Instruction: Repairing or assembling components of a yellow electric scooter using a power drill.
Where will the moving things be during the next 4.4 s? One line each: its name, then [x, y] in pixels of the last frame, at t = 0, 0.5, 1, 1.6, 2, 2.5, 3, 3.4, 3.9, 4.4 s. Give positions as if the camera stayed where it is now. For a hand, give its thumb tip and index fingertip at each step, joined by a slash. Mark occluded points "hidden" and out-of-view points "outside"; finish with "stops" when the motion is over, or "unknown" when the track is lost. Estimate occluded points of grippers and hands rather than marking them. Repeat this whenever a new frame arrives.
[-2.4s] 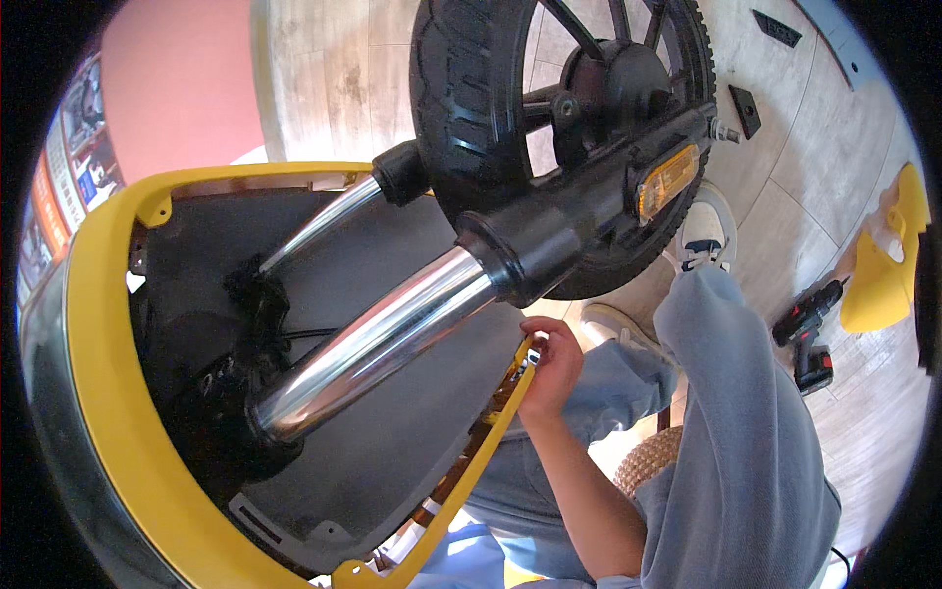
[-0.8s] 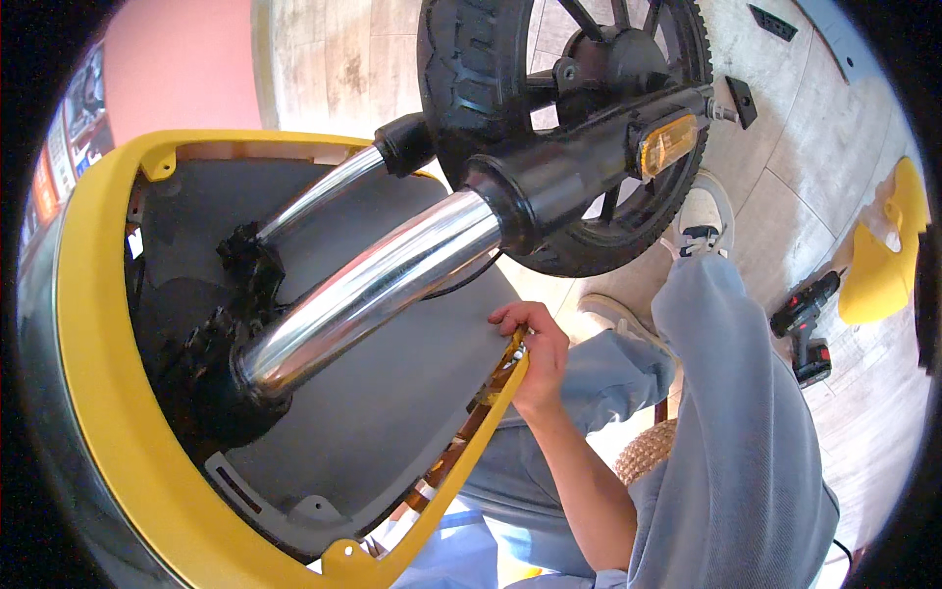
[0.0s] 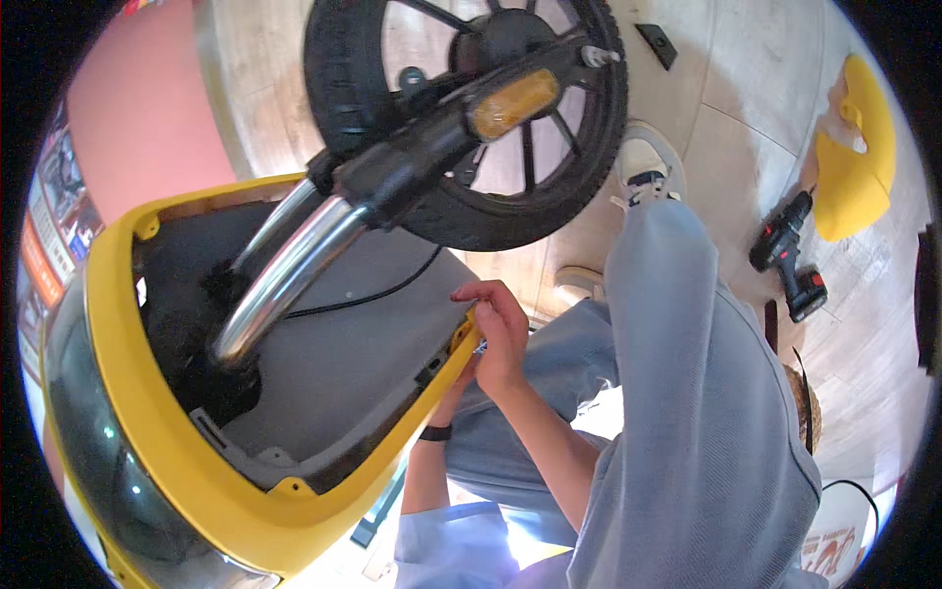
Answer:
yellow scooter front fairing with headlight: [147, 405] [184, 413] [257, 388] [195, 206] [122, 187] [91, 212] [108, 454] [114, 503] [117, 524] [132, 545]
left hand: [467, 356]/[462, 333] [486, 347]/[478, 319] [469, 322]/[450, 291] [348, 324]/[354, 272] [344, 316]/[338, 286] [349, 323]/[339, 299] [272, 386]/[256, 352] [260, 406]/[247, 355] [255, 454]/[231, 402] [238, 496]/[207, 438]
right hand: [479, 304]/[463, 303] [437, 355]/[440, 350] [448, 316]/[436, 300] [425, 181]/[436, 156] [434, 224]/[427, 183] [447, 240]/[413, 205] outside/[129, 556] [238, 550]/[145, 547] unknown

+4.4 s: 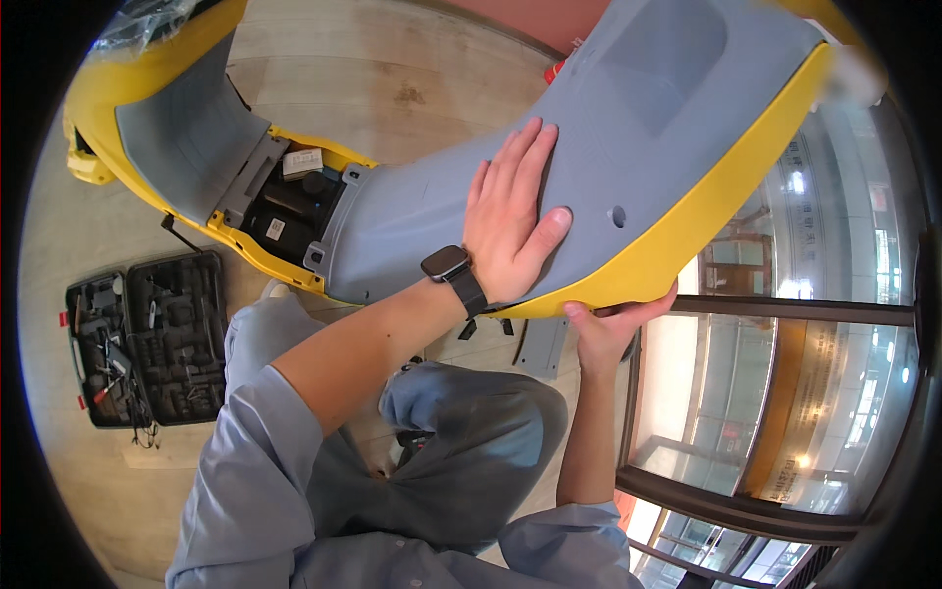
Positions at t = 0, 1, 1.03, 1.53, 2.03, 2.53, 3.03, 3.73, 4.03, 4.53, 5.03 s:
yellow scooter front fairing with headlight: [699, 221] [684, 210] [681, 208] [656, 203] [662, 204] [610, 197] [574, 152] [519, 108] [542, 104] [609, 125] [531, 66]
left hand: [567, 218]/[545, 132] [537, 240]/[520, 151] [534, 240]/[517, 150] [498, 303]/[483, 216] [493, 304]/[482, 224] [473, 295]/[467, 221] [466, 282]/[453, 202] [415, 266]/[396, 197] [415, 274]/[391, 195] [368, 256]/[388, 227] [386, 267]/[388, 223]
right hand: [571, 301]/[672, 272] [534, 297]/[655, 291] [531, 296]/[655, 291] [523, 291]/[622, 288] [509, 297]/[538, 270] [497, 294]/[521, 263] [489, 282]/[523, 254] [486, 265]/[463, 250] [443, 276]/[419, 268] [430, 295]/[408, 284] [385, 287]/[367, 273]

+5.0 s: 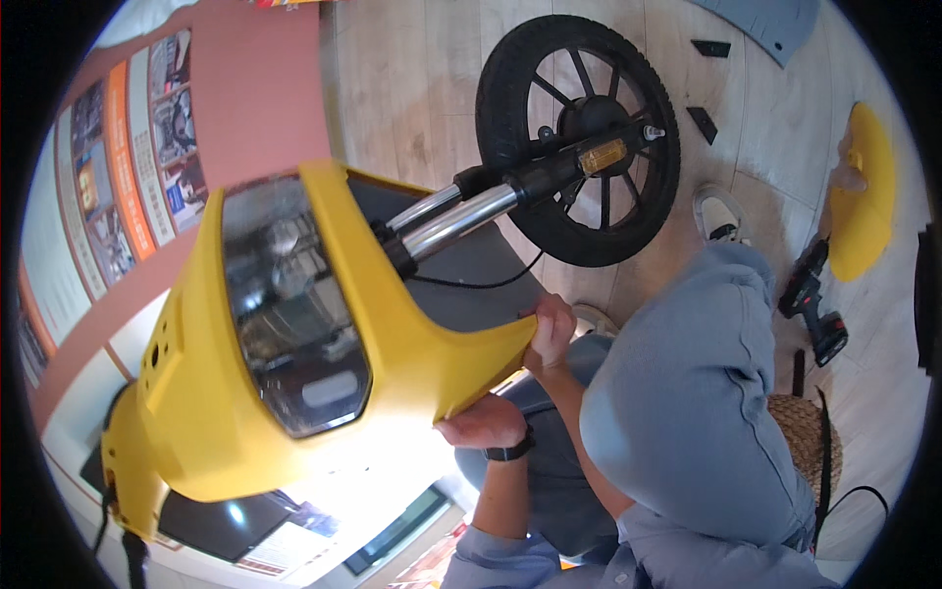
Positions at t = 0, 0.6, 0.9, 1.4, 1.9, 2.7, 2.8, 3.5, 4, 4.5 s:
yellow scooter front fairing with headlight: [280, 383] [265, 366] [243, 372] [207, 376] [221, 378] [282, 360] [283, 372] [344, 171] [285, 94] [181, 151]
left hand: [431, 422]/[422, 383] [435, 401]/[404, 366] [424, 424]/[403, 408] [410, 478]/[400, 447] [389, 471]/[369, 449] [454, 426]/[418, 403] [463, 401]/[430, 379] [552, 312]/[474, 300] [555, 304]/[490, 293] [573, 310]/[526, 302]
right hand: [541, 309]/[530, 311] [537, 298]/[536, 294] [542, 304]/[538, 310] [551, 319]/[545, 317] [449, 349]/[452, 362] [418, 343]/[407, 346] [433, 315]/[421, 318] [523, 200]/[517, 195] [542, 227]/[512, 206] [525, 249]/[499, 208]

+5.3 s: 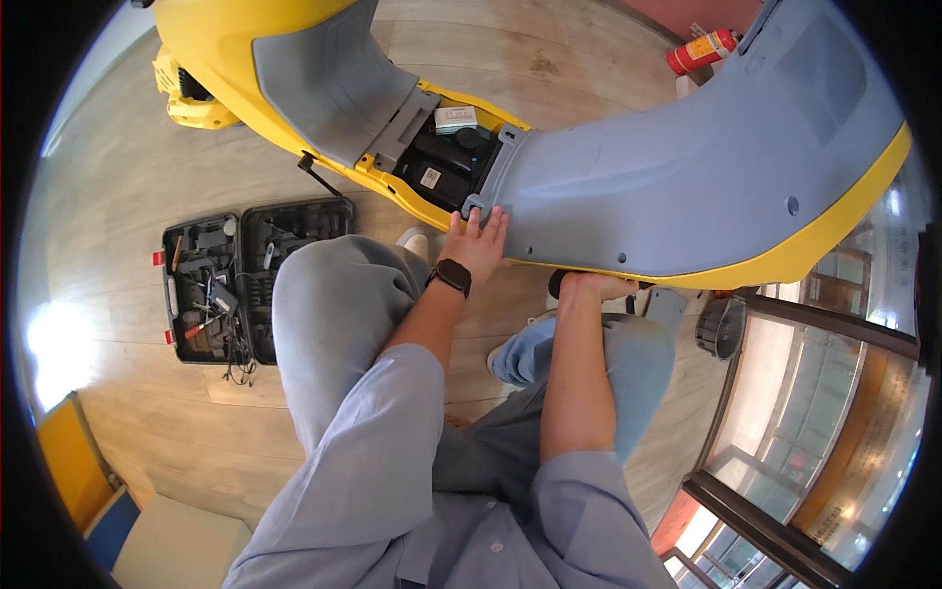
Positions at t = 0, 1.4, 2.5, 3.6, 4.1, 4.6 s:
yellow scooter front fairing with headlight: [824, 236] [782, 213] [780, 192] [779, 175] [795, 205] [795, 205]
left hand: [504, 262]/[504, 213] [467, 235]/[484, 250] [640, 243]/[640, 160] [638, 246]/[626, 160] [395, 251]/[385, 273] [346, 351]/[343, 347]
right hand: [644, 268]/[632, 235] [629, 267]/[614, 237] [678, 252]/[667, 218] [693, 257]/[668, 220] [704, 273]/[684, 252] [735, 327]/[730, 321]

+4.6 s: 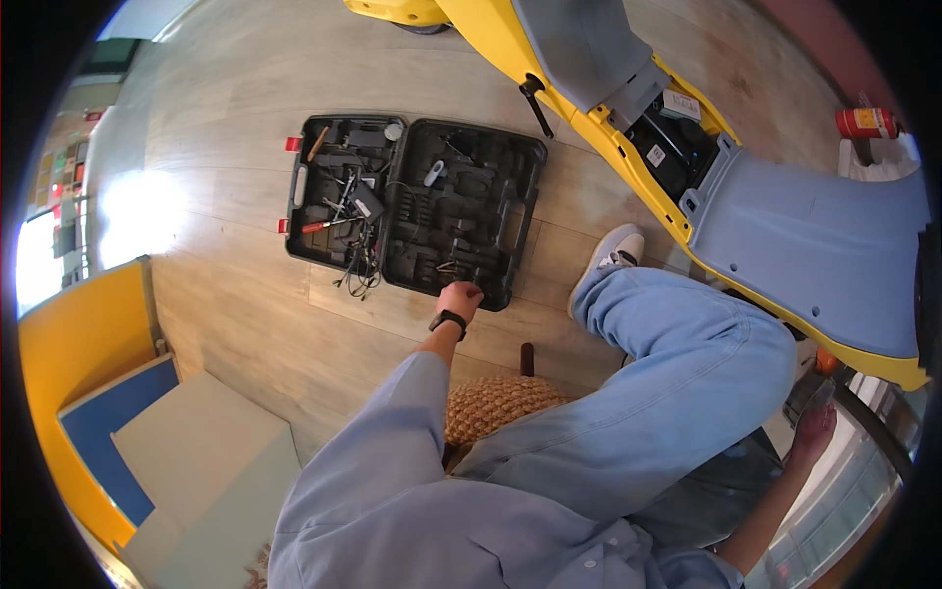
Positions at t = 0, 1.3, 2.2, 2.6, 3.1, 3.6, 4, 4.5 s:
black and red cordless drill: hidden hidden [606, 377] [626, 400] [772, 537] [753, 569] [751, 569] [741, 559]
small black screw: hidden hidden hidden hidden [818, 499] [817, 563] [809, 570] [814, 560]
left hand: [481, 296]/[477, 291] [458, 236]/[465, 237] [636, 401]/[672, 394] [745, 460]/[750, 431] [811, 510]/[822, 489] [808, 573]/[824, 552] [801, 581]/[816, 560] [804, 575]/[817, 550]
right hand: [831, 409]/[829, 401] [687, 468]/[682, 465] [589, 396]/[601, 396] [601, 416]/[624, 416] [745, 534]/[765, 510] outside/[736, 561] outside/[735, 557] [708, 575]/[723, 559]

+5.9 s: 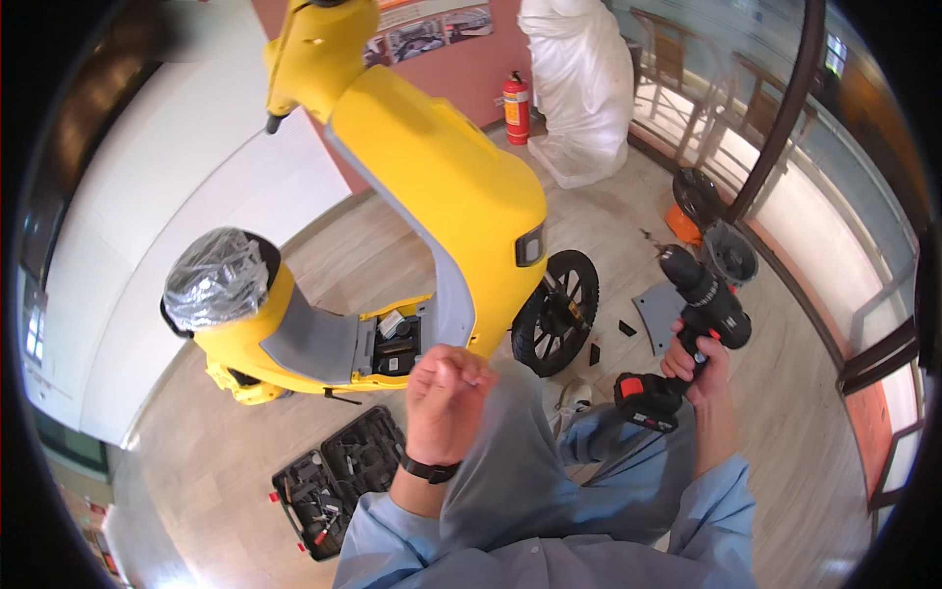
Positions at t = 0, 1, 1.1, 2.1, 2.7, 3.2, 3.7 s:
black and red cordless drill: [709, 306] [591, 346] hidden hidden hidden hidden [593, 328]
small black screw: [645, 233] [431, 379] hidden hidden hidden hidden [377, 366]
left hand: [438, 359]/[456, 369] [403, 381]/[387, 353] [390, 388]/[366, 345] [376, 364]/[358, 331] [377, 355]/[364, 329] [377, 348]/[367, 328] [383, 340]/[377, 326]
right hand: [709, 338]/[678, 326] [599, 357]/[586, 355] unknown

